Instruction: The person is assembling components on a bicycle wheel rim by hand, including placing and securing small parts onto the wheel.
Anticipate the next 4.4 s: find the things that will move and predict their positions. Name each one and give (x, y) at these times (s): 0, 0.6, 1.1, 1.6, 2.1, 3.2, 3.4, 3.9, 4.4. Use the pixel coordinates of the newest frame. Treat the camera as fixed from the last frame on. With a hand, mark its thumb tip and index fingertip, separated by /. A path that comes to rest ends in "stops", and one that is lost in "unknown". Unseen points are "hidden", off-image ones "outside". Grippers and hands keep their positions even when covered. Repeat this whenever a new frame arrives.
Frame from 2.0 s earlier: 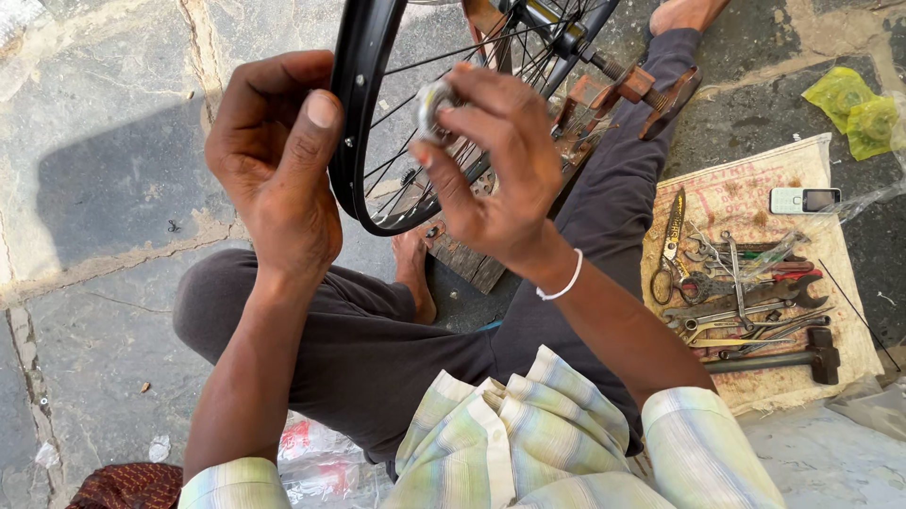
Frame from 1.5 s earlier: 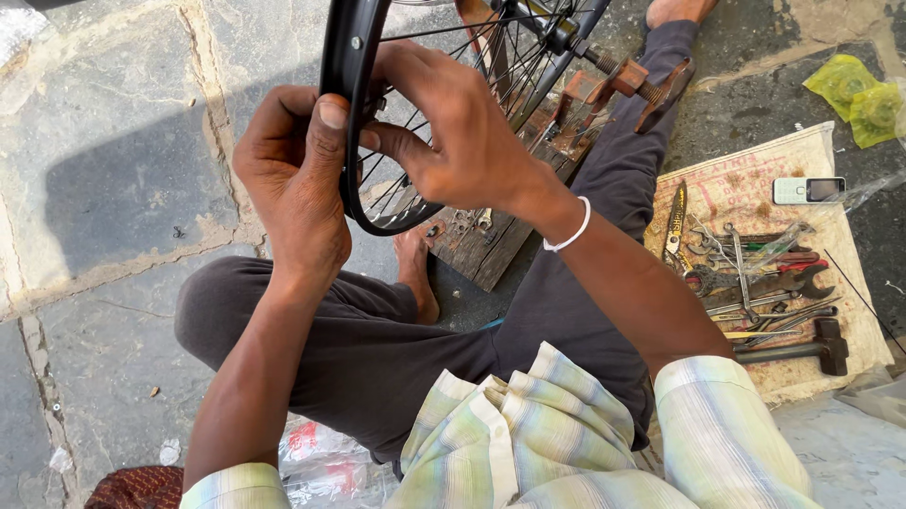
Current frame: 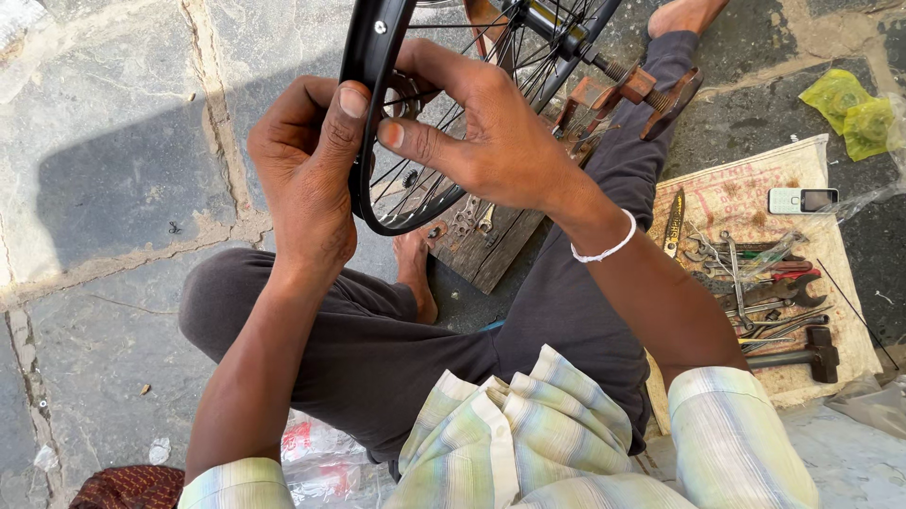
black spoked bicycle wheel: (474, 54) (477, 55) (485, 56) (486, 57) (485, 58) (482, 73) (490, 73) stops
round metal spoke wrench: (402, 96) (394, 96) (413, 82) (410, 69) (398, 99) (416, 69) (417, 62) (421, 82) (417, 88)
left hand: (350, 102)/(364, 122) (347, 102)/(363, 119) (355, 74)/(390, 77) (359, 99)/(357, 59) (354, 117)/(354, 90) (366, 86)/(392, 72) (367, 77)/(383, 81) (369, 87)/(388, 71) (377, 85)/(388, 76)
right hand: (384, 145)/(377, 96) (376, 137)/(390, 92) (390, 108)/(411, 76) (397, 123)/(402, 41) (390, 83)/(401, 75) (402, 99)/(412, 76) (410, 104)/(411, 60) (420, 98)/(427, 68) (420, 86)/(419, 58)

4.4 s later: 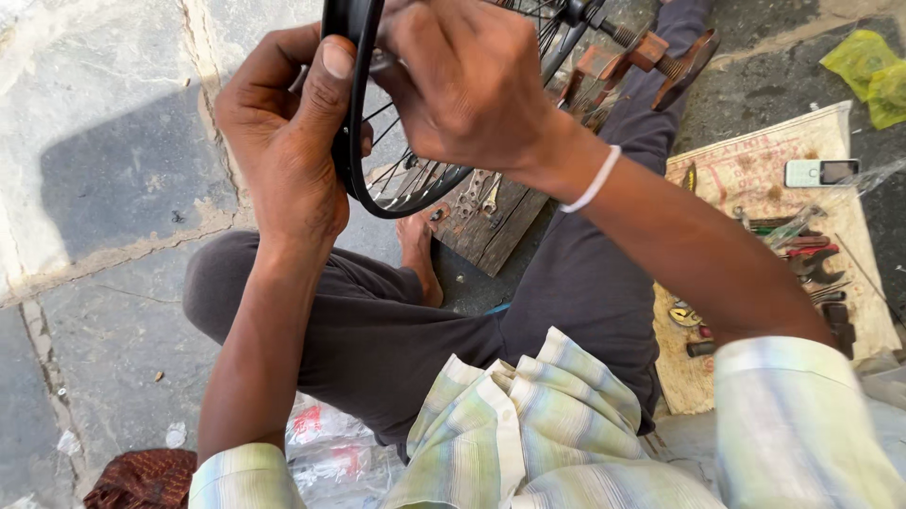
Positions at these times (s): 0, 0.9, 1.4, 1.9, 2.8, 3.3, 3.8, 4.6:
black spoked bicycle wheel: (460, 42) (456, 42) (454, 44) (444, 42) outside outside (333, 19) (442, 52)
round metal spoke wrench: (381, 59) (377, 49) (371, 39) (366, 77) (371, 35) (344, 23) (324, 35) (379, 41)
left hand: (332, 57)/(347, 47) (319, 63)/(331, 63) (312, 57)/(346, 53) (315, 98)/(335, 96) (309, 113)/(296, 26) (303, 122)/(251, 8) (295, 121)/(249, 31) (367, 113)/(347, 22)
right hand: (385, 58)/(378, 25) (366, 61)/(370, 20) (354, 82)/(367, 46) (398, 123)/(383, 56) (372, 61)/outside (310, 41)/outside (348, 28)/outside (347, 60)/(362, 15)

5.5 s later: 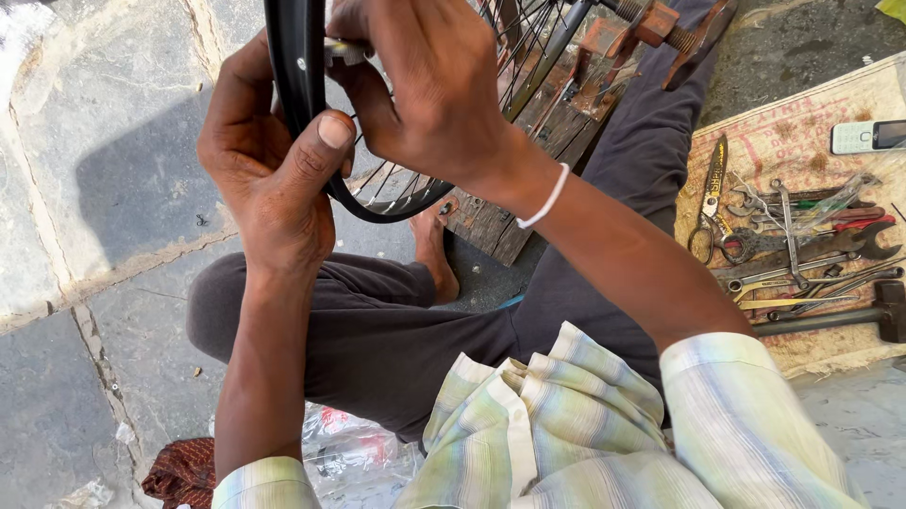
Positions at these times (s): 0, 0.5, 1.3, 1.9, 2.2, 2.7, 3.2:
black spoked bicycle wheel: (432, 49) (401, 56) (420, 60) (414, 68) (415, 71) (429, 81) (414, 78)
round metal spoke wrench: (344, 52) (408, 21) (358, 72) (350, 85) (355, 77) (413, 94) (340, 89)
left hand: (337, 129)/(302, 59) (200, 91)/(262, 38) (297, 85)/(325, 103) (297, 82)/(324, 83) (292, 78)/(308, 95) (258, 102)/(287, 104) (285, 102)/(314, 111)
right hand: (360, 68)/(345, 28) (404, 67)/(420, 42) (352, 127)/(347, 61) (358, 109)/(345, 47) (357, 82)/(364, 52) (396, 104)/(412, 63) (353, 117)/(332, 64)

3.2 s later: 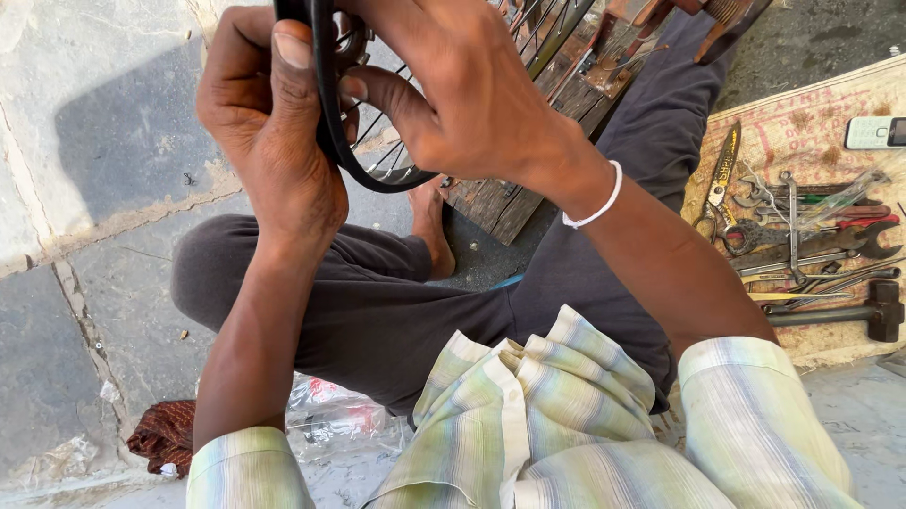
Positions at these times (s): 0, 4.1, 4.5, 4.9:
black spoked bicycle wheel: (439, 35) (397, 70) (397, 70) (395, 122)
left hand: (285, 53)/(317, 66) (324, 151)/(366, 153) (326, 170)/(352, 176) (342, 130)/(359, 147)

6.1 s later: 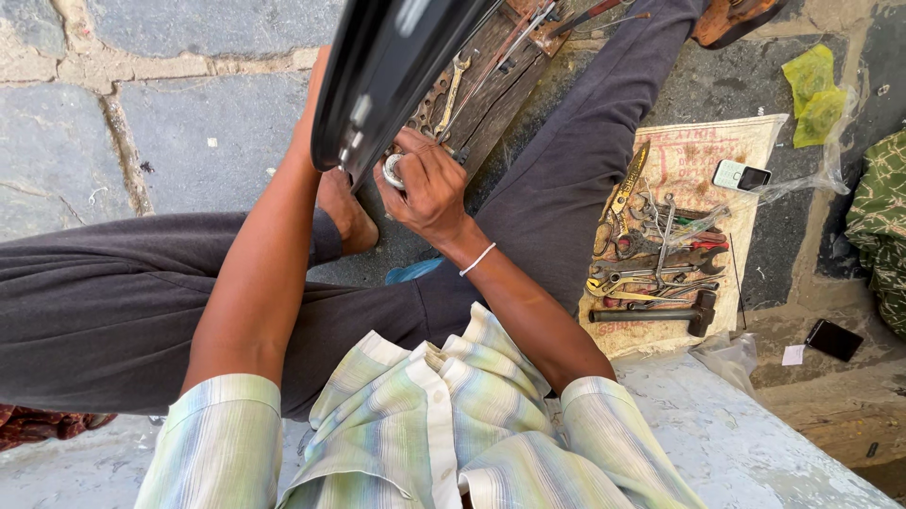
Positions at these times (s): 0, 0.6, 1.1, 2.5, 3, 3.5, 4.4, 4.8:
black spoked bicycle wheel: (394, 49) (414, 46) (403, 41) outside outside hidden hidden hidden
round metal spoke wrench: (396, 171) (387, 209) (384, 187) (463, 154) (438, 153) (551, 352) hidden hidden
left hand: (375, 70)/(373, 58) (381, 75)/(379, 58) (384, 73)/(382, 53) (380, 35)/(383, 66) (389, 300)/(262, 124) outside/(384, 385) unknown
right hand: (379, 155)/(398, 166) (337, 186)/(386, 203) (352, 175)/(388, 181) (450, 179)/(476, 145) (422, 228)/(395, 96) (477, 358)/(535, 170) (443, 226)/(626, 159) (476, 397)/(547, 171)

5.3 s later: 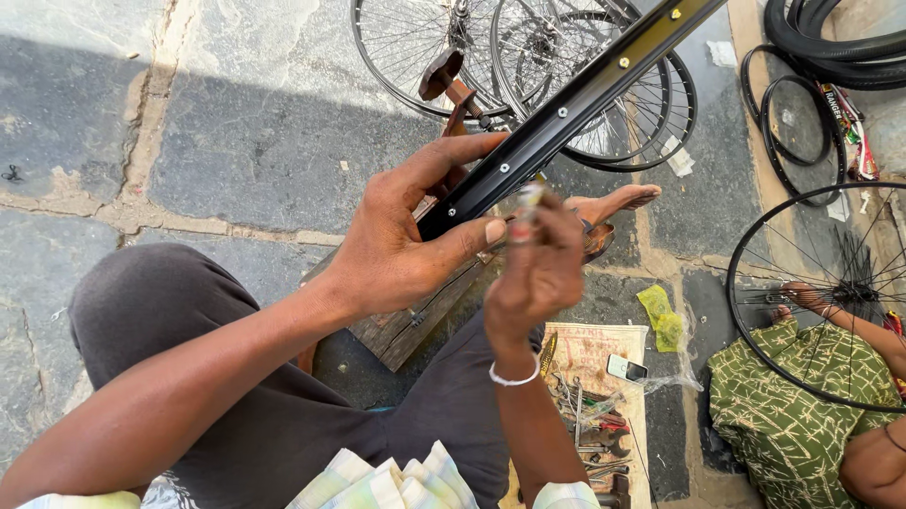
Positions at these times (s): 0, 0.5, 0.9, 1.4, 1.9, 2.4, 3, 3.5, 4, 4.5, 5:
black spoked bicycle wheel: (538, 139) (540, 139) (551, 151) (557, 130) (573, 125) (563, 127) (559, 131) (556, 127) (551, 127) (549, 130) (560, 128)
round metal spoke wrench: (529, 205) (530, 184) (547, 192) (509, 209) (538, 186) (513, 202) (514, 208) (515, 214) (520, 187) (517, 192) (525, 206)
left hand: (496, 228)/(500, 137) (507, 225)/(501, 155) (513, 235)/(502, 167) (502, 235)/(503, 163) (513, 230)/(482, 171) (511, 222)/(483, 160) (512, 230)/(493, 171) (515, 229)/(502, 148) (507, 224)/(485, 158) (503, 227)/(486, 172) (502, 227)/(491, 152)
right hand: (514, 216)/(522, 201) (511, 205)/(512, 141) (501, 199)/(490, 150) (490, 215)/(522, 177) (524, 218)/(499, 154) (486, 176)/(537, 152) (496, 200)/(506, 153) (504, 219)/(512, 195) (514, 208)/(508, 148) (494, 210)/(498, 150) (478, 167)/(519, 161)

